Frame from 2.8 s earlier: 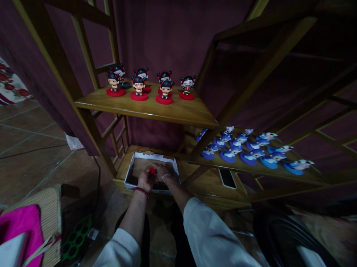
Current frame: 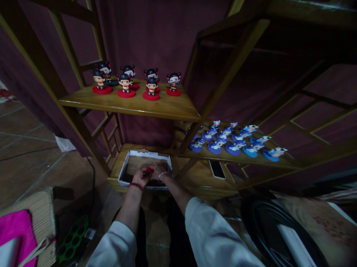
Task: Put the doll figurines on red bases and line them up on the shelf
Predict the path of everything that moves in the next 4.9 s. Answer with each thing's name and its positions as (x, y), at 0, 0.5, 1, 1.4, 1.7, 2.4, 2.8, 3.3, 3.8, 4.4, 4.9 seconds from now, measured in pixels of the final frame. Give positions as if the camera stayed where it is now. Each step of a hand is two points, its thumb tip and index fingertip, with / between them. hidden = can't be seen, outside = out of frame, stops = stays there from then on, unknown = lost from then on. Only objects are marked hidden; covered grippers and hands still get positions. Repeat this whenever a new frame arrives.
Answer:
black-haired doll figurine with red base: (150, 171) (152, 170) (156, 173) (158, 173) (159, 173) (156, 180) stops
left hand: (148, 170)/(147, 167) (150, 167)/(149, 167) (153, 171)/(153, 171) (153, 173)/(153, 171) (152, 175)/(154, 170) (149, 184)/(151, 182) (149, 185)/(150, 183) (149, 185)/(149, 182) (150, 185)/(149, 182) stops

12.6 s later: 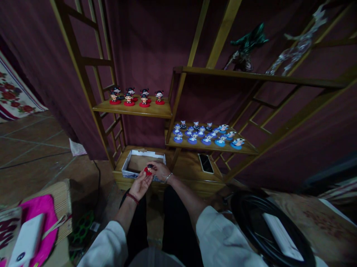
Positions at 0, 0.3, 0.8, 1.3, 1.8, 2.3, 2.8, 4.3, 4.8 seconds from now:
black-haired doll figurine with red base: (150, 169) (149, 170) (148, 170) (148, 170) (149, 169) (149, 169) (148, 169) (146, 158) (146, 150)
left hand: (146, 173)/(147, 169) (147, 173)/(146, 169) (146, 173)/(146, 171) (146, 173)/(146, 171) (146, 174)/(145, 171) (145, 173)/(145, 171) (146, 174)/(145, 171) (142, 163)/(141, 159) (143, 159)/(141, 153)
right hand: (151, 171)/(146, 165) (150, 171)/(146, 166) (152, 171)/(146, 166) (151, 172)/(146, 166) (150, 172)/(146, 166) (150, 172)/(146, 166) (148, 176)/(146, 166) (144, 167)/(143, 153) (143, 161)/(143, 146)

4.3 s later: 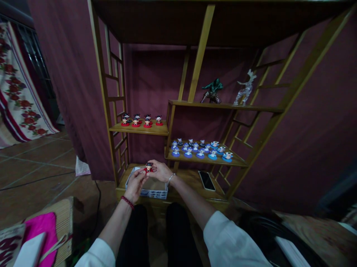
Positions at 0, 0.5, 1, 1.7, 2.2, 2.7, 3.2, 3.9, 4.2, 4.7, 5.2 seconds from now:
black-haired doll figurine with red base: (149, 168) (149, 161) (150, 154) (151, 141) (153, 131) (156, 126) (157, 124) stops
left hand: (146, 172)/(145, 169) (147, 167)/(145, 163) (148, 160)/(146, 156) (148, 147)/(146, 144) (148, 143)/(149, 133) (153, 141)/(155, 128) (154, 138)/(156, 128) (155, 135)/(156, 129) (155, 134)/(156, 130) stops
right hand: (147, 176)/(147, 164) (146, 169)/(146, 158) (148, 162)/(148, 151) (149, 148)/(149, 138) (150, 137)/(152, 127) (153, 132)/(154, 121) (154, 130)/(156, 120) (156, 128)/(158, 120) stops

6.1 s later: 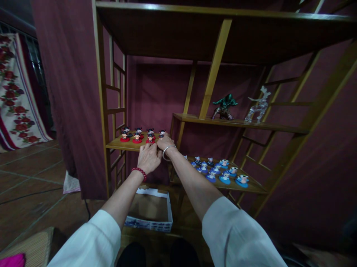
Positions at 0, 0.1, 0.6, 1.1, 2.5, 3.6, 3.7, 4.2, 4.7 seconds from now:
left hand: (160, 151)/(160, 150) (160, 151)/(160, 150) (160, 151)/(159, 150) (157, 152)/(159, 148) (146, 146)/(149, 146) (131, 138)/(122, 133) (130, 138)/(122, 133) (130, 138)/(122, 133) (141, 140)/(131, 130)
right hand: (159, 142)/(163, 136) (159, 143)/(162, 136) (162, 144)/(167, 132) (165, 153)/(158, 146) (152, 150)/(153, 147) stops

